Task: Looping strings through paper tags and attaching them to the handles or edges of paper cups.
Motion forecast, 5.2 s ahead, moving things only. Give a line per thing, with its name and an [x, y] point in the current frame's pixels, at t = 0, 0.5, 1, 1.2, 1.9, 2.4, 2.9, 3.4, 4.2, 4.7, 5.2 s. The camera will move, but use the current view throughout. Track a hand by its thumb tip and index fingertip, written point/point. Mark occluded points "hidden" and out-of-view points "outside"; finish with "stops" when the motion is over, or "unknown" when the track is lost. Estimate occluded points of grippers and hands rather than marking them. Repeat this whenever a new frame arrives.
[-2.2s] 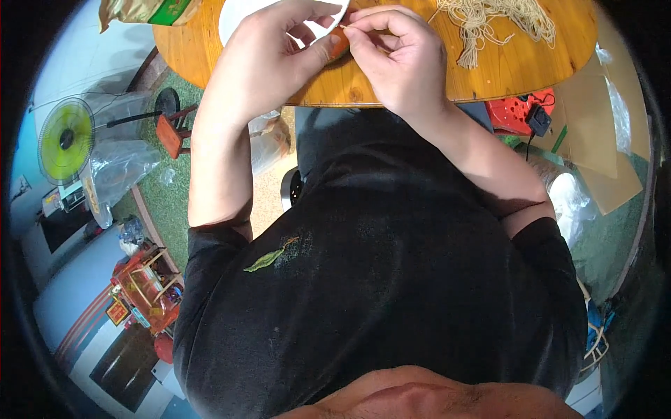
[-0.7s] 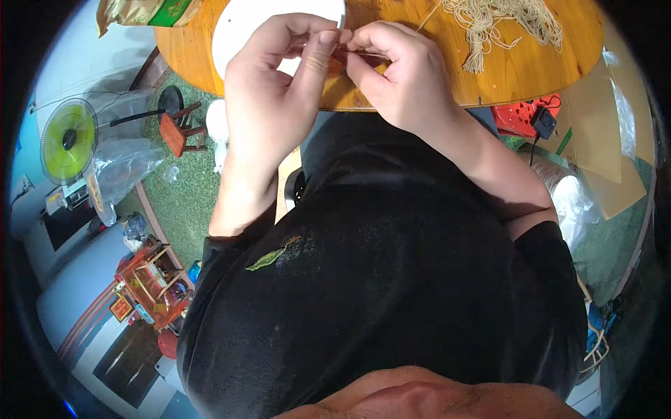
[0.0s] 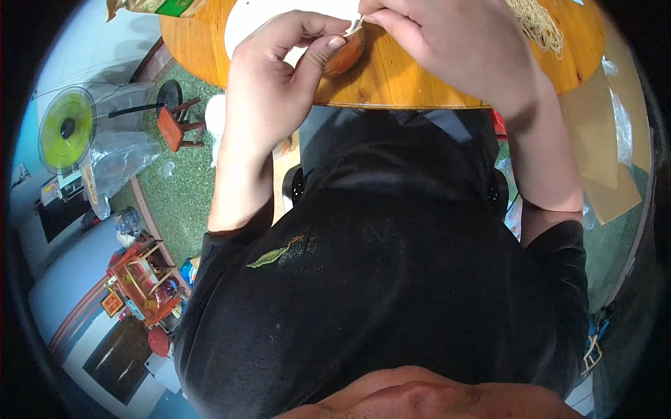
orange paper bucket: [285, 19] [293, 26] [296, 30] [299, 28] [295, 30] [295, 26] [297, 25] [304, 24] [299, 33] [309, 35] [310, 34]
beige twine string: [356, 25] [346, 27] [356, 16] [352, 18] [349, 22] [356, 37] [348, 38] [354, 34] [359, 57] [368, 33] [384, 24]
left hand: [336, 42]/[342, 29] [350, 33]/[348, 36] [342, 28]/[344, 29] [343, 25]/[346, 26] [351, 26]/[352, 23] [352, 44]/[353, 30] [336, 37]/[332, 32] [307, 50]/[316, 44] [367, 45]/[359, 29] [357, 42]/[357, 32] [341, 32]/[340, 18]
right hand: [385, 13]/[385, 10] [364, 23]/[360, 18] [371, 49]/[382, 39] [363, 40]/[372, 28] [359, 34]/[364, 36] [362, 36]/[357, 40] [369, 37]/[374, 18] [380, 28]/[387, 28] [363, 32]/[371, 27] [369, 61]/[361, 55] [368, 56]/[356, 53]

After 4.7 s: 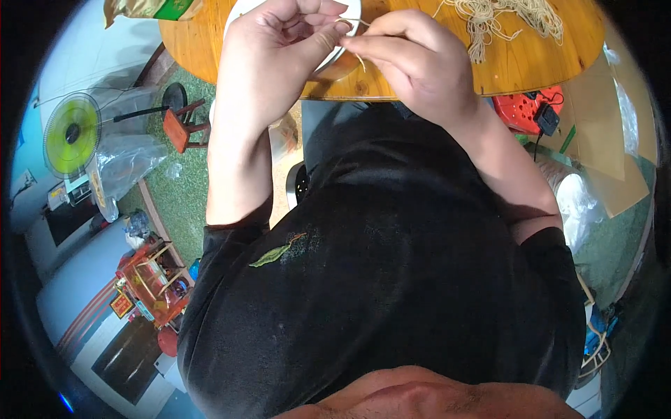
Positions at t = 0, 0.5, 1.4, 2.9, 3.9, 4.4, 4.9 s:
orange paper bucket: [299, 29] [301, 29] [304, 33] [310, 51] [315, 47] [327, 18] [322, 18]
beige twine string: [356, 22] [374, 13] [373, 6] [414, 68] [419, 54] [429, 53] [451, 34]
left hand: [343, 31]/[342, 21] [331, 24]/[330, 11] [359, 23]/outside [373, 54]/[381, 51] [358, 49]/[356, 28] [364, 81]/[362, 73] [305, 83]/[304, 78]
right hand: [361, 51]/[352, 45] [359, 46]/[346, 44] [371, 37]/[363, 45] [386, 67]/[384, 59] [396, 71]/[398, 62] [393, 77]/[404, 76] [508, 21]/outside

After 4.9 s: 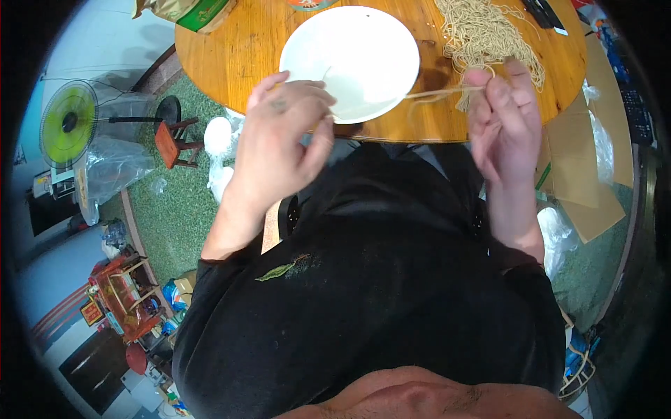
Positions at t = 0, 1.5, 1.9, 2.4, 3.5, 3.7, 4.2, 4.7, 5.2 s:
orange paper bucket: [349, 65] [318, 63] [317, 68] [317, 68] [324, 70] [321, 72] [324, 72] [323, 68] [322, 73]
beige twine string: [451, 91] [417, 69] [415, 77] [398, 82] [366, 91] [365, 91] [368, 87] [380, 80] [373, 82]
left hand: [326, 119]/[326, 115] [368, 110]/[355, 79] [379, 111]/[385, 100] [371, 129]/[374, 121] [342, 83]/[349, 73] [343, 84]/[350, 75] [350, 86]/[353, 85] [359, 88]/[358, 81] [362, 88]/[358, 84]
right hand: [498, 82]/[499, 60] [440, 84]/[414, 76] [421, 102]/[400, 91] [383, 130]/[387, 111] [372, 97]/[375, 91] [381, 96]/[383, 95] [368, 96]/[370, 91] [398, 58]/[415, 55] [389, 77]/[382, 76]

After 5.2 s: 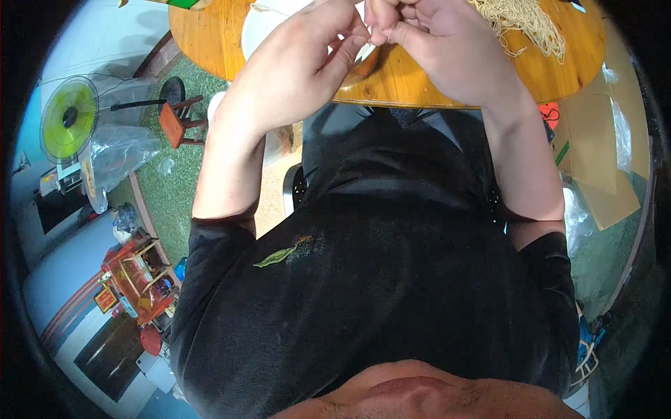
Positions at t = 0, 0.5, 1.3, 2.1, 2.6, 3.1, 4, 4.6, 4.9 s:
orange paper bucket: [309, 27] [312, 29] [317, 34] [318, 34] [316, 41] [325, 34] [322, 3] [323, 28] [324, 35]
beige twine string: [371, 34] [372, 35] [383, 47] [379, 39] [372, 37] [382, 45] [370, 29] [393, 30] [411, 23]
left hand: [358, 41]/[354, 37] [361, 38]/[354, 37] [388, 46]/[378, 36] [365, 41]/[355, 38] [358, 28]/[369, 43] [361, 29]/[355, 34] [355, 21]/[360, 2] [424, 5]/outside [425, 4]/outside
right hand: [390, 29]/[382, 26] [386, 32]/[396, 22] [394, 32]/[414, 23] [404, 41]/[422, 35] [392, 51]/[401, 38] [400, 57]/[403, 57] [395, 26]/[389, 20] [397, 33]/[384, 35] [402, 36]/[393, 41]

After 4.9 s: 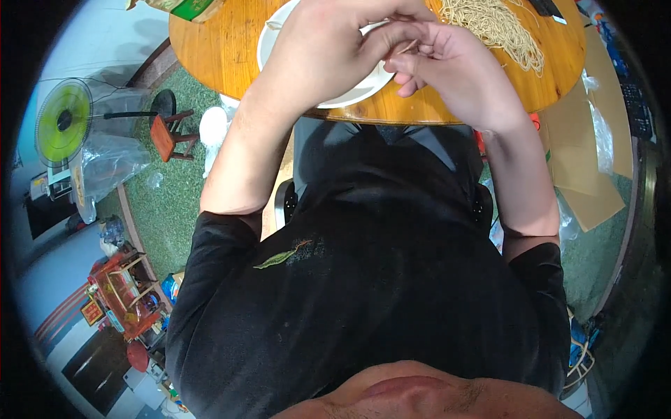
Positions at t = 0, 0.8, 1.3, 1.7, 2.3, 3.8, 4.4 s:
orange paper bucket: [330, 54] [337, 46] [340, 49] [337, 59] [336, 67] stops
left hand: [420, 33]/[442, 20] [391, 53]/[392, 45] [387, 53]/[384, 44] [389, 60]/[378, 53] [395, 57]/[394, 59] [393, 60]/[385, 55] [396, 64]/[384, 70]
right hand: [397, 58]/[389, 63] [404, 49]/[397, 57] [400, 54]/[396, 59] [407, 48]/[401, 56] [407, 47]/[397, 50] [409, 56]/[409, 49] [411, 63]/[418, 53]

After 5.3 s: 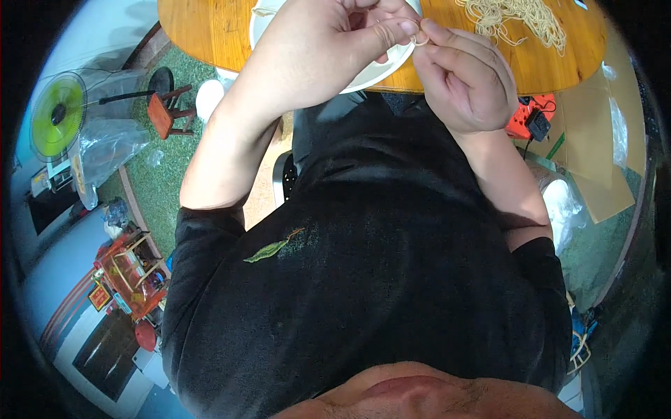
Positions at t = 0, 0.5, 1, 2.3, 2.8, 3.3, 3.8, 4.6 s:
beige twine string: [419, 40] [425, 47] [424, 63] outside hidden hidden hidden hidden
left hand: [414, 28]/[415, 30] [408, 18]/[409, 26] [395, 25]/[391, 19] outside [373, 33]/[357, 10] [370, 34]/[359, 18] [368, 34]/[358, 19] [387, 60]/outside
right hand: [417, 43]/[433, 46] [431, 47]/[443, 54] [445, 63]/[479, 72] unknown

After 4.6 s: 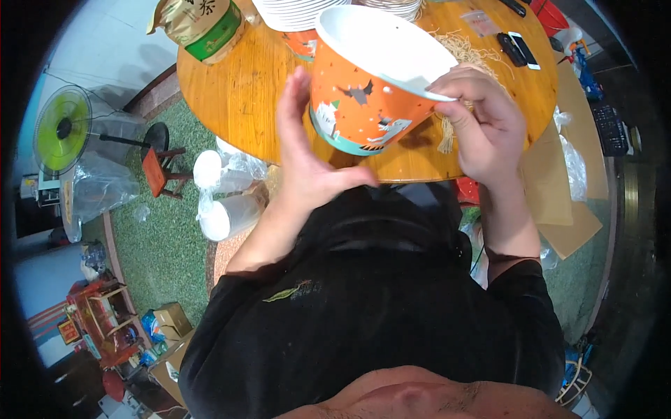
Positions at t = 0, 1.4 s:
orange paper bucket: [377, 82] [357, 80]
left hand: [378, 167]/[292, 79] [359, 131]/[365, 115]

